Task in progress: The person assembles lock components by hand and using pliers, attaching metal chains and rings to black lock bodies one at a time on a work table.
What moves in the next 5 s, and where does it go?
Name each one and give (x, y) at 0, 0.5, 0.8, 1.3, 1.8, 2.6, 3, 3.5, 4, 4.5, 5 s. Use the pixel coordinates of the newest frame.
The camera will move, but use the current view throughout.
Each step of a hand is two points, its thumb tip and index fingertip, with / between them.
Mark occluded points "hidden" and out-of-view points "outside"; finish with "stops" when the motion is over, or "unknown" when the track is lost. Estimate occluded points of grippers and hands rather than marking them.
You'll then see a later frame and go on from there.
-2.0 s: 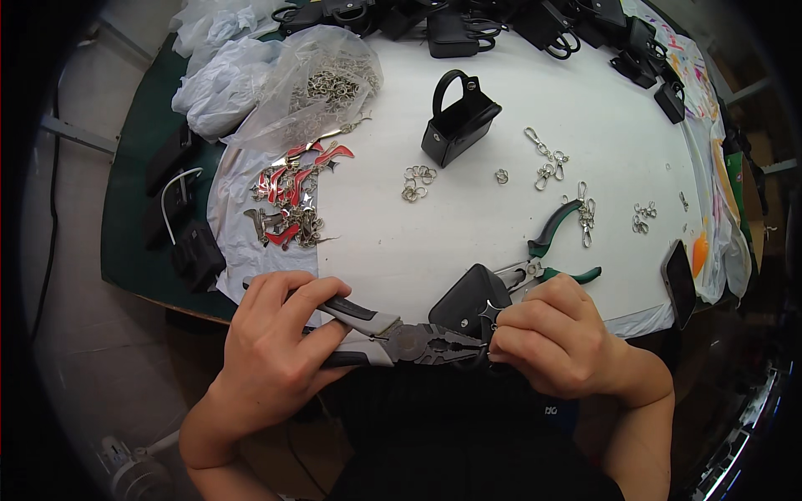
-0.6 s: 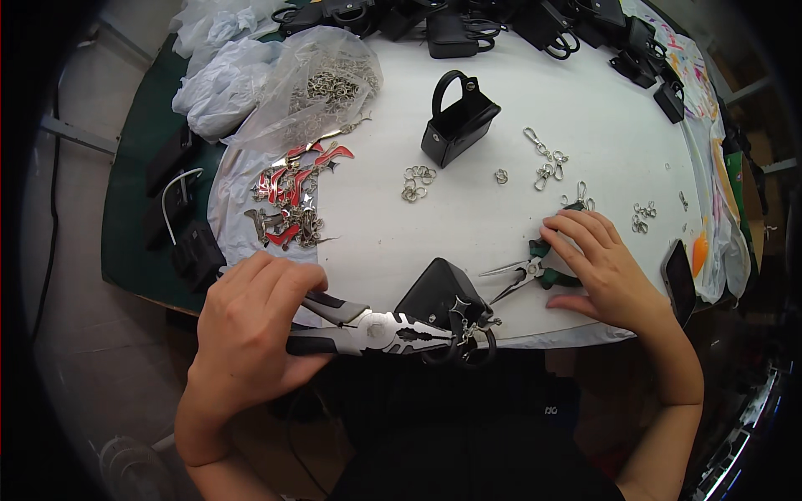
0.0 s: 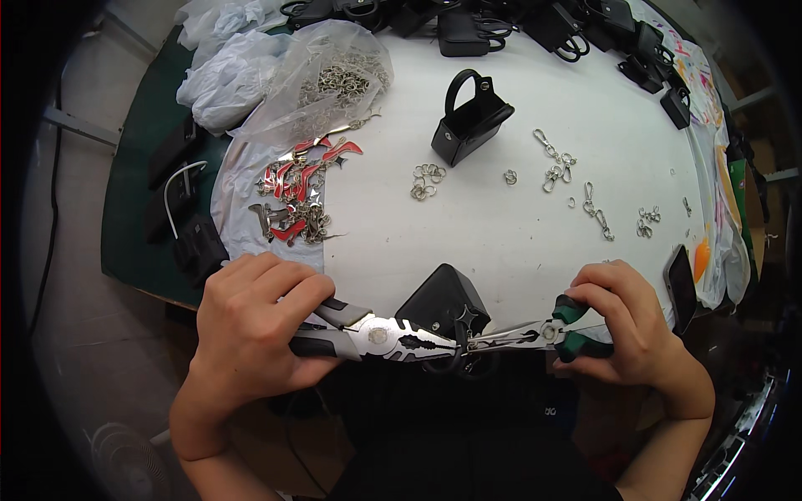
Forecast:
grey-handled combination pliers: (351, 333) (350, 344) (348, 339) (345, 350) (349, 352) (355, 346) (364, 335) (365, 287) (509, 254) stops
green-handled needle-nose pliers: (555, 331) (553, 344) (557, 345) (553, 356) (554, 357) (554, 345) (561, 342) (573, 344) (557, 345) (522, 269) (490, 272)
black mini handbag with charm: (444, 309) (440, 318) (434, 309) (436, 307) (447, 319) (448, 311) (466, 315) (461, 325) (453, 323) (387, 363) hidden
left hand: (328, 339)/(316, 296) (334, 345)/(315, 310) (335, 346)/(314, 309) (331, 346)/(308, 293) (328, 347)/(306, 291) (340, 351)/(318, 295) (337, 342)/(327, 287) (378, 307)/(352, 275) (457, 409)/(423, 347) (335, 355)/(323, 325) (234, 403)/(230, 374)
right hand: (557, 358)/(575, 291) (563, 365)/(578, 303) (561, 367)/(583, 300) (553, 393)/(565, 324) (556, 386)/(569, 319) (556, 376)/(567, 311) (561, 377)/(573, 310) (559, 371)/(581, 304) (543, 372)/(565, 307) (528, 303)/(541, 247) (524, 212)/(527, 183)

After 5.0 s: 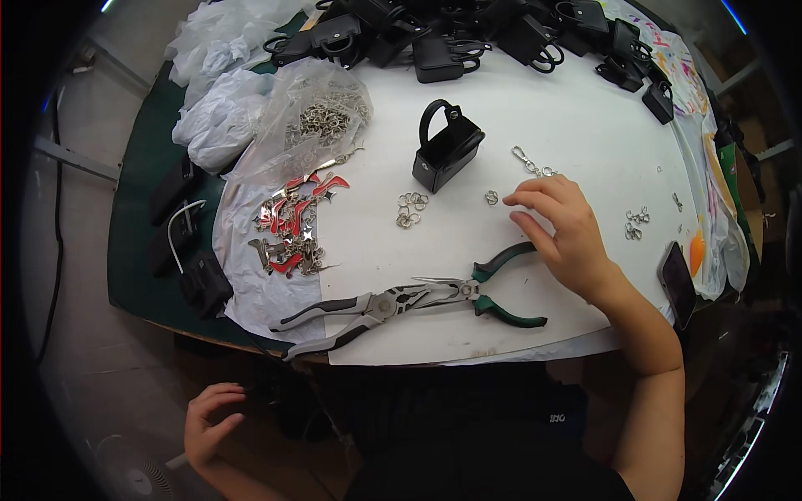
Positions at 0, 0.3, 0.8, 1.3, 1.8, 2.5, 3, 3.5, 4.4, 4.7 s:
black mini handbag: (447, 153) (447, 153) (447, 153) (447, 153) (447, 153) (447, 153) (447, 153) (447, 153) (476, 266) (455, 279)
silver swivel clasp with chain: (574, 209) (574, 209) (574, 209) (574, 209) (569, 219) (556, 206) (546, 215) (597, 198) (553, 273) (540, 295)
silver jump ring: (491, 198) (495, 200) (558, 216) (587, 212) (591, 197) (569, 212) (562, 220) (579, 201) (522, 286) (495, 309)
left hand: (246, 422)/(242, 396) outside/(458, 482) (523, 284)/(533, 264) (540, 225)/(551, 206) (549, 224)/(554, 213) (536, 218)/(529, 212) (529, 228)/(523, 222) (450, 173)/(411, 120) (507, 308)/(482, 209) (484, 319)/(492, 253)
right hand: (508, 230)/(509, 201) (505, 195)/(506, 190) (557, 207)/(551, 202) (587, 220)/(584, 214) (590, 202)/(586, 198) (564, 224)/(558, 213) (556, 233)/(556, 222) (566, 215)/(576, 210) (520, 291)/(524, 278) (495, 312)/(503, 300)

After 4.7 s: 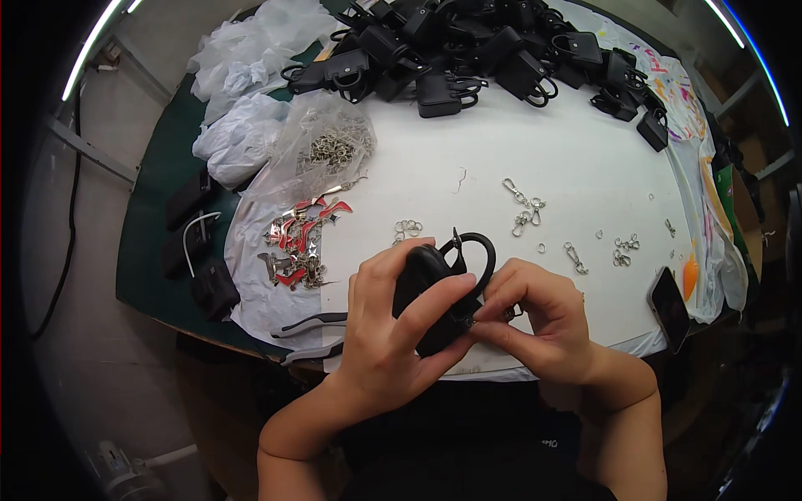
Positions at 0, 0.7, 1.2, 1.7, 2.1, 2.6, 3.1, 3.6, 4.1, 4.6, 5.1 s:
grey-handled combination pliers: (332, 336) (332, 336) (355, 317) (352, 372) (355, 377) (334, 374) (326, 372) (322, 381) (319, 378) (316, 350) (335, 330)
green-handled needle-nose pliers: (480, 303) (480, 303) (480, 303) (480, 303) (480, 303) (464, 301) (495, 360) (495, 375) (497, 374) (528, 341) (546, 326)
black mini handbag: (439, 298) (423, 341) (427, 359) (426, 357) (420, 354) (412, 348) (401, 353) (400, 367) (403, 362) (469, 332) (472, 326)
silver swivel clasp with chain: (511, 312) hidden hidden hidden hidden (448, 365) (437, 365) (463, 353) (485, 342) (504, 332) (492, 335)
silver jump ring: (469, 323) (456, 324) (455, 350) (446, 364) (445, 365) (423, 369) (411, 368) (411, 382) (413, 379) hidden hidden
left hand: (466, 336)/(467, 273) (410, 368)/(398, 354) (346, 347)/(327, 330) (319, 395)/(299, 374) (322, 399)/(298, 378) (309, 388)/(286, 365) (310, 386)/(297, 342) (301, 385)/(287, 340) (305, 384)/(285, 337) (327, 367)/(297, 334) (445, 358)/(441, 294)
right hand: (474, 329)/(480, 317) (466, 325)/(471, 319) (454, 352)/(461, 346) (442, 364)/(451, 359) (441, 369)/(448, 362) (496, 341)/(488, 276) (519, 378)/(513, 319) (513, 404)/(510, 344) (511, 404)/(512, 343) (538, 370)/(545, 314) (555, 358)/(562, 303)

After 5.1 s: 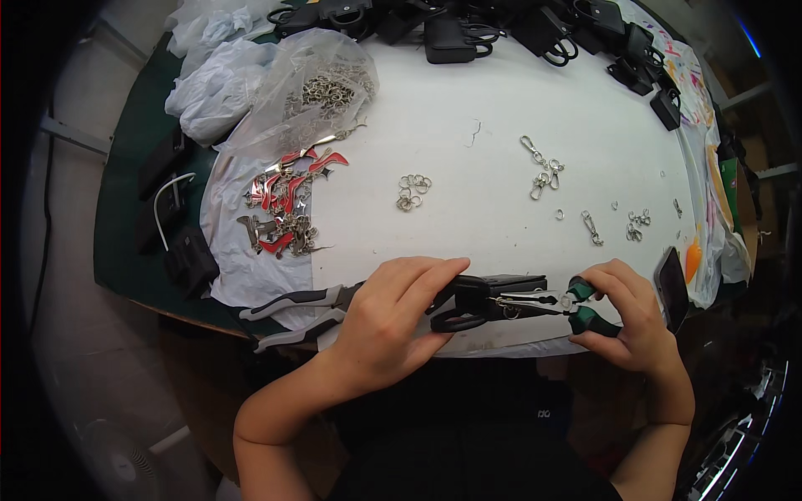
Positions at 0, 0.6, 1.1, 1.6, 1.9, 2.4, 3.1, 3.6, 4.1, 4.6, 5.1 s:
green-handled needle-nose pliers: (570, 302) (510, 253) stops
black mini handbag: (489, 298) (456, 309) (453, 300) (453, 300) (453, 300) (453, 300) (453, 300) (453, 300) (432, 312) (450, 336) (453, 334)
silver swivel clasp with chain: (508, 308) (497, 297) (489, 309) (489, 309) (489, 309) hidden hidden hidden hidden hidden hidden
silver jump ring: (559, 214) (563, 209) (565, 205) (564, 197) (558, 196) (499, 195) (461, 207) (520, 194) (468, 323) (471, 325) (473, 327)
red boot charm with chain: (328, 162) (328, 162) (328, 162) (322, 166) (329, 170) (420, 175) (444, 218) (516, 225) hidden hidden hidden
left hand: (457, 333)/(459, 263) (450, 315)/(479, 268) (504, 188)/(504, 166) (303, 183)/(300, 164) (316, 184)/(311, 170) (384, 142)/(386, 141) (428, 202)/(429, 192) (419, 293)/(402, 266) (423, 306)/(426, 289) (461, 330)/(463, 299) (462, 327)/(460, 296)
right hand: (572, 335)/(585, 277) (547, 225)/(549, 203) (563, 208)/(561, 200) (562, 202)/(563, 194) (558, 200)/(558, 194) (503, 204)/(496, 194) (463, 219)/(459, 207) (499, 212)/(505, 202) (474, 326)/(468, 318) (474, 331)/(474, 312) (473, 325)/(471, 300)

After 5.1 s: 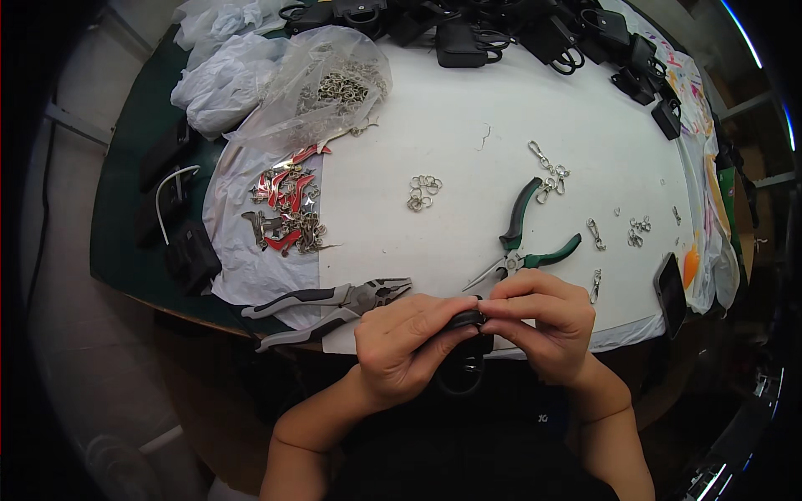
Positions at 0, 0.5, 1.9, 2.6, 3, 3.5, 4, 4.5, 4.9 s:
black mini handbag: (461, 336) (459, 326) (477, 322) (467, 319) (474, 317) (473, 314) (473, 312) (475, 311) (468, 316)
silver jump ring: (482, 327) (486, 330) (514, 340) hidden hidden hidden hidden hidden (491, 340)
left hand: (469, 328)/(468, 297) (477, 341)/(470, 311) (482, 350)/(503, 327) (480, 346)/(495, 330) (482, 349)/(492, 334) (473, 348)/(486, 335) (473, 345)/(486, 329) (464, 339)/(487, 320) (457, 350)/(483, 330)
right hand: (480, 327)/(480, 301) (484, 340)/(484, 316) (506, 345)/(517, 342) (512, 348)/(523, 344) (504, 358)/(507, 324) (495, 361)/(497, 339) (494, 357)/(495, 331) (497, 356)/(508, 327) (492, 351)/(509, 339)

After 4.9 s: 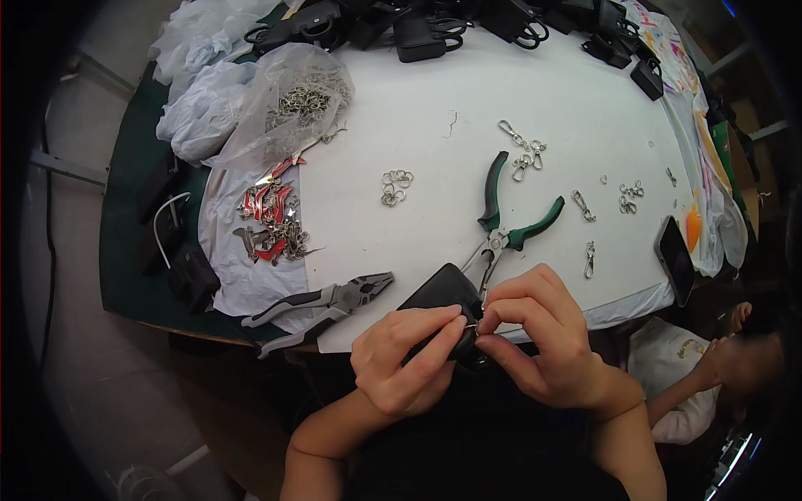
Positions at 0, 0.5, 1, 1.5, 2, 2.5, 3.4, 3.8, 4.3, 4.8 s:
grey-handled combination pliers: (328, 306) (328, 306) (322, 318) (342, 349) (333, 368) (333, 368) (311, 355) (310, 350) (312, 347) (314, 319)
green-handled needle-nose pliers: (499, 239) (499, 239) (499, 239) (499, 239) (499, 239) (499, 239) (528, 322) (530, 328) (528, 330) (553, 324)
black mini handbag: (447, 303) (450, 325) (454, 315) (446, 314) (437, 318) (439, 321) (413, 316) (401, 307) (395, 298) (437, 323)
silver jump ring: (472, 326) (474, 333) (475, 340) (462, 355) (456, 362) (450, 368) (423, 351) (426, 338) (430, 333) hidden
red boot charm with chain: hidden hidden hidden hidden (469, 305) (467, 315) (438, 302) (436, 293) (436, 287) (470, 296)
left hand: (445, 339)/(462, 316) (398, 346)/(365, 308) (328, 349)/(304, 334) (321, 377)/(301, 344) (306, 400)/(279, 370) (308, 398)/(284, 369) (317, 376)/(283, 327) (309, 368)/(286, 320) (306, 358)/(288, 311) (337, 340)/(307, 301)
right hand: (477, 337)/(490, 322) (491, 338)/(498, 328) (486, 347)/(490, 334) (471, 362)/(470, 343) (469, 375)/(464, 356) (524, 278)/(489, 223) (553, 343)/(541, 276) (539, 365)/(542, 298) (536, 377)/(540, 309) (559, 355)/(565, 289)

